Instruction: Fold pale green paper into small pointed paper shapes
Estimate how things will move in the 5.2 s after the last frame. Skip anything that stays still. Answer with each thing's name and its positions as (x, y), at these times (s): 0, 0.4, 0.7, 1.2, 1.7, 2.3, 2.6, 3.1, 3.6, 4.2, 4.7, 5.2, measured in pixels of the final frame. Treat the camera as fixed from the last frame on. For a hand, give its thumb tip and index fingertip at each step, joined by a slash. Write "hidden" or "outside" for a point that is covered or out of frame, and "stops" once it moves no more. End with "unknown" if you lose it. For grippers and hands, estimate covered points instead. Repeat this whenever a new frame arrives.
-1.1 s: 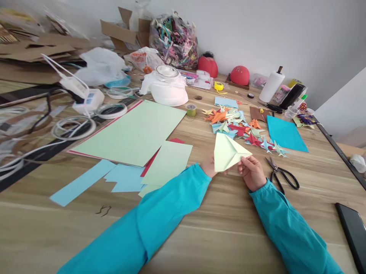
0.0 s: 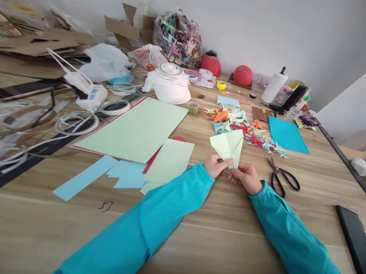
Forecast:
folded pale green paper: (228, 147) (223, 146) (214, 140) (221, 144) (217, 141) (220, 142) (222, 140) (224, 145) (227, 157) stops
left hand: (237, 161)/(232, 165) (235, 159)/(229, 163) (228, 150)/(222, 155) (234, 157)/(226, 160) (230, 153)/(224, 157) (228, 149)/(225, 158) (224, 145)/(222, 154) (225, 157)/(230, 150) (221, 163)/(224, 164) (221, 162)/(221, 163) stops
right hand: (229, 169)/(229, 174) (230, 170)/(231, 175) (232, 172)/(232, 175) (230, 169)/(229, 175) (233, 166)/(231, 175) (230, 167)/(229, 176) (232, 164)/(230, 170) (244, 165)/(241, 161) (236, 169)/(230, 167) (234, 163)/(233, 166) (235, 163)/(235, 166) (234, 162)/(236, 167)

